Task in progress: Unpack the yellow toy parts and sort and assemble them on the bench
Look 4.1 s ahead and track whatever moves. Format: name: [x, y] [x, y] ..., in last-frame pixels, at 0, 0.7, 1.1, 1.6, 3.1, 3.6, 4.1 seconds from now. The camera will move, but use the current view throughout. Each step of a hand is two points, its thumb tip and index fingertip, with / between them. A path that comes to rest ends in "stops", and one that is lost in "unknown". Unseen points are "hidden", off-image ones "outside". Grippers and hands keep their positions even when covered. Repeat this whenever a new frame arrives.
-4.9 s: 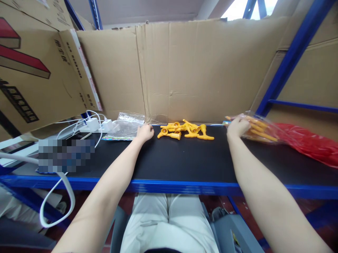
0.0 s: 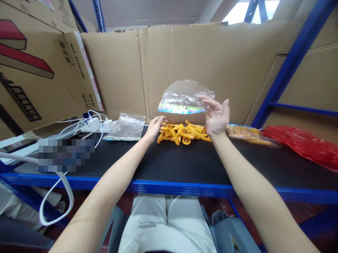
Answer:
clear plastic toy bag with colorful header: [186, 98] [172, 124] [177, 127] [177, 133] [193, 113] [183, 111] [140, 120]
left hand: [163, 115]/[166, 117] [159, 116]/[161, 113] [162, 115]/[169, 117] [156, 116]/[157, 118] [165, 124]/[161, 111] [169, 122]/[181, 115] [131, 124]/[138, 113]
right hand: [217, 102]/[197, 97] [193, 112]/[191, 116] [190, 114]/[190, 120] [188, 116]/[188, 121] [210, 116]/[204, 112] [210, 109]/[203, 108] [202, 115]/[198, 114]

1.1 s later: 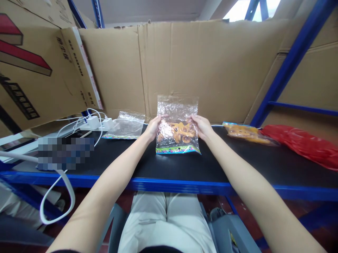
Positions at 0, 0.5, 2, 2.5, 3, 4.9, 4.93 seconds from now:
clear plastic toy bag with colorful header: [177, 125] [177, 131] [193, 112] [184, 109] [140, 118] [124, 127] [124, 127]
left hand: [162, 114]/[169, 115] [156, 114]/[157, 116] [165, 123]/[161, 110] [169, 121]/[181, 113] [130, 122]/[137, 112] [143, 135]/[144, 133] [143, 135]/[144, 133]
right hand: [190, 113]/[190, 118] [188, 114]/[188, 119] [210, 115]/[204, 110] [210, 108]/[203, 107] [202, 114]/[198, 113] [182, 130]/[180, 132] [182, 130]/[181, 132]

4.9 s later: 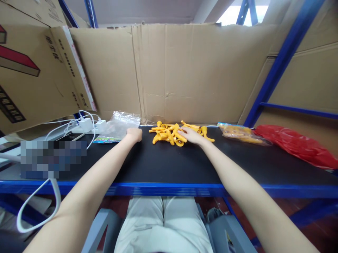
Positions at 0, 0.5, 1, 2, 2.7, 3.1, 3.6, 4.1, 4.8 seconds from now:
clear plastic toy bag with colorful header: [244, 134] [244, 134] [244, 134] [244, 127] [204, 112] [182, 123] [180, 125] [180, 126] [177, 120]
left hand: [139, 137]/[140, 135] [141, 136]/[139, 133] [154, 134]/[158, 130] [172, 141]/[173, 132] [168, 134]/[168, 124] [165, 133]/[167, 121] [163, 135]/[169, 121] [160, 128]/[165, 123] [156, 123]/[160, 122]
right hand: [178, 131]/[176, 133] [206, 118]/[201, 118] [224, 129]/[220, 128] [224, 120]/[221, 120] [220, 107]/[219, 110] [201, 113]/[204, 119] [201, 116]/[205, 121] [198, 120]/[203, 124] [198, 119]/[202, 120]

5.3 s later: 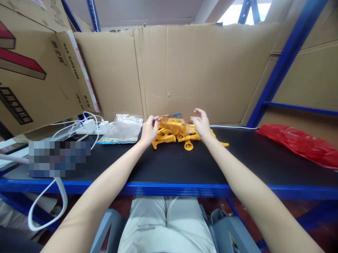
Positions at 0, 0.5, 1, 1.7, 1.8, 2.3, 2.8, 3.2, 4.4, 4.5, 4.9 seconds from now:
clear plastic toy bag with colorful header: [175, 124] [177, 124] [176, 124] [175, 115] [176, 112] [181, 108] [168, 111] [170, 114] [177, 124] [177, 125] [169, 121]
left hand: [157, 120]/[158, 122] [165, 125]/[168, 118] [165, 123]/[166, 122] [162, 122]/[166, 111] [161, 122]/[166, 110] [159, 121]/[160, 104] [148, 111]/[156, 116] [154, 116]/[153, 119] unknown
right hand: [192, 119]/[195, 110] [185, 118]/[186, 120] [186, 116]/[188, 117] [187, 116]/[183, 108] [187, 117]/[182, 107] [185, 119]/[180, 106] [187, 125]/[175, 124] [194, 113]/[185, 120] [197, 109]/[193, 117] [195, 109]/[192, 117] [189, 113]/[187, 117]

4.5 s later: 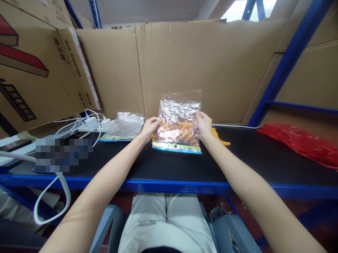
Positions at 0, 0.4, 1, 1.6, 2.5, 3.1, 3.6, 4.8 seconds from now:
clear plastic toy bag with colorful header: [178, 123] [170, 119] [169, 118] [166, 123] [178, 111] [182, 104] [176, 90] [123, 128]
left hand: [164, 118]/[158, 125] [152, 112]/[153, 119] [150, 112]/[152, 117] [143, 111]/[144, 117] [161, 117]/[159, 124] [166, 124]/[162, 109] [158, 121]/[172, 113] [160, 130]/[163, 122]
right hand: [197, 108]/[193, 115] [191, 111]/[188, 115] [186, 116]/[185, 119] [183, 116]/[180, 118] [194, 110]/[191, 112] [198, 109]/[194, 110] [198, 108]/[191, 109] [206, 119]/[206, 117]

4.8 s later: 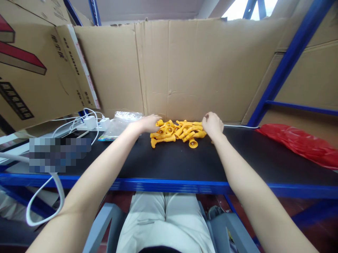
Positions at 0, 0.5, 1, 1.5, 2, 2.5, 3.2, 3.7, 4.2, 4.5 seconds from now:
yellow toy leg part: hidden [213, 135] [192, 114] [179, 123] [176, 126] hidden hidden hidden hidden hidden
left hand: [159, 129]/[163, 122] [174, 135]/[175, 126] [173, 127]/[174, 116] [168, 126]/[170, 119] [165, 128]/[166, 122] [166, 128]/[166, 121] [167, 130]/[166, 125] [166, 131]/[166, 127] [167, 131]/[167, 130] [168, 134]/[166, 136]
right hand: [205, 119]/[205, 117] [213, 133]/[215, 129] [189, 116]/[192, 111] [178, 125]/[179, 120] [178, 128]/[175, 124] [179, 127]/[176, 124] [180, 127]/[176, 125] [179, 129]/[177, 127] [179, 126]/[176, 127] [177, 128]/[174, 127]

